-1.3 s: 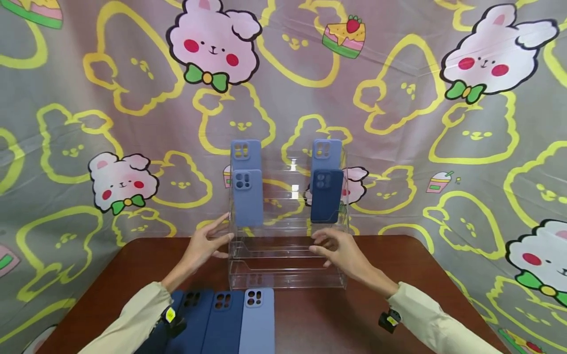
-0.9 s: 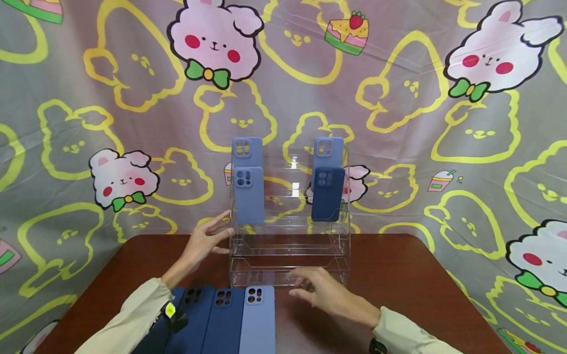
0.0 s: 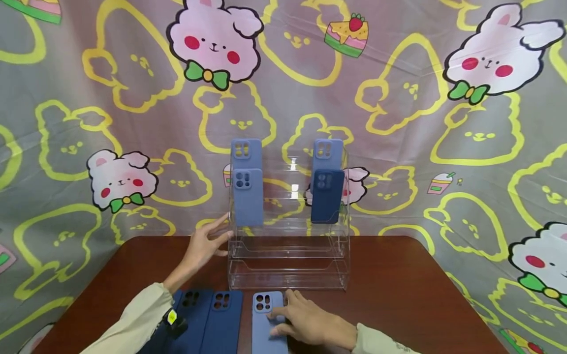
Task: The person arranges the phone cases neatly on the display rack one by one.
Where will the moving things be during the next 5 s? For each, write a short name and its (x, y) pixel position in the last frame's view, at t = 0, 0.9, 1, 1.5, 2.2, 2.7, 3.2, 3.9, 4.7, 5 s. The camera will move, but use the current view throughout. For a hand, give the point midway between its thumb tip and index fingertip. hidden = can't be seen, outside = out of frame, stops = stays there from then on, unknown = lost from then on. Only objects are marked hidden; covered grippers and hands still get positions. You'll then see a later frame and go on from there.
light blue phone case: (269, 326) (271, 323) (272, 320) (279, 322) (275, 292) (279, 228) (274, 219) (261, 218) (251, 227) (249, 228)
right hand: (265, 328) (278, 330) (279, 331) (288, 318) (286, 286) (292, 229) (285, 221) (272, 221) (261, 230) (259, 230)

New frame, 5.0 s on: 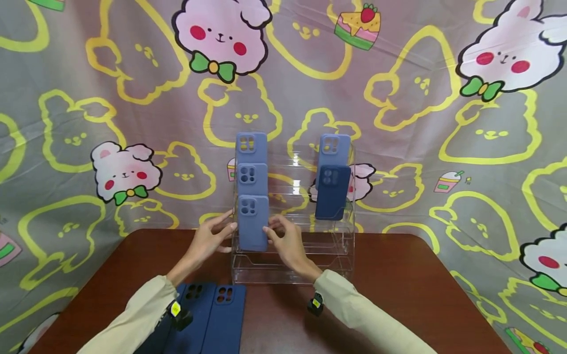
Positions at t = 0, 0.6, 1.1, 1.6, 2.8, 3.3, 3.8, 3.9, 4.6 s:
dark blue phone case: (162, 321) (162, 321) (162, 321) (162, 321) (162, 321) (157, 319) (157, 319) (157, 318) (163, 282)
left hand: (234, 216) (234, 218) (234, 218) (234, 219) (189, 242) (159, 287) (156, 301) (155, 300) (155, 259)
right hand: (263, 226) (266, 228) (311, 219) (352, 214) (349, 225) stops

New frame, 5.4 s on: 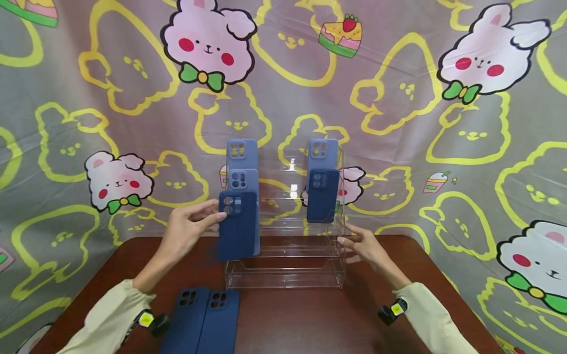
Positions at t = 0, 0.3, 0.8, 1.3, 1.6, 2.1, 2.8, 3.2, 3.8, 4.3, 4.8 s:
dark blue phone case: (237, 225) (279, 221) (308, 220) (318, 223) (324, 229) stops
left hand: (221, 209) (266, 206) (297, 207) (307, 210) (314, 214) (314, 215) (306, 219) (294, 228) (255, 248) (209, 261) unknown

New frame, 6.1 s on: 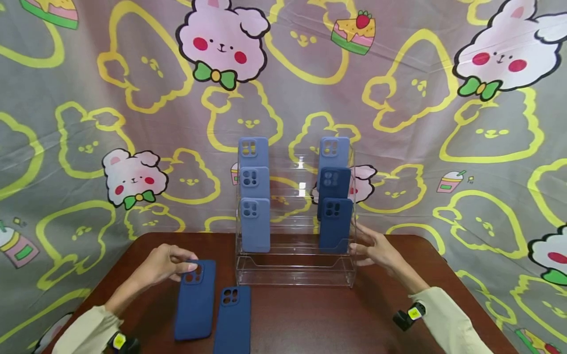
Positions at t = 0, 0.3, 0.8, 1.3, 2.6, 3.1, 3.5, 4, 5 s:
dark blue phone case: (196, 299) (215, 265) (252, 238) (258, 255) (253, 255) stops
dark blue phone case: (233, 322) (233, 322) (233, 322) (233, 322) (233, 322) (234, 322) (237, 330) (244, 333) (269, 311)
left hand: (196, 265) (208, 236) (242, 218) (252, 233) (229, 265) (232, 303) (229, 311) (231, 306) (259, 275)

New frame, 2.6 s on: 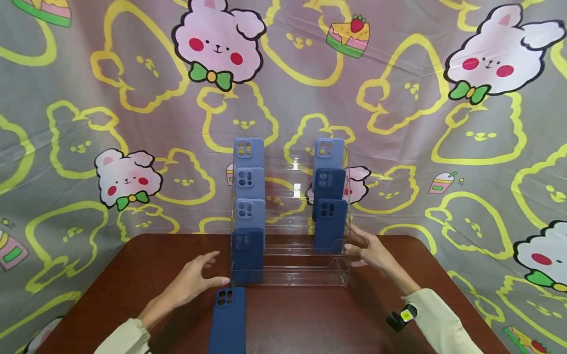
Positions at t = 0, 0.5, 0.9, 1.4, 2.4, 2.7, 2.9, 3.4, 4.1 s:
dark blue phone case: (228, 323) (229, 323) (232, 331) (239, 334) (264, 311) (286, 277) (297, 255) (315, 241) (333, 257)
left hand: (224, 266) (227, 304) (224, 312) (226, 307) (255, 275) (273, 246) (285, 229) (307, 218) (326, 235)

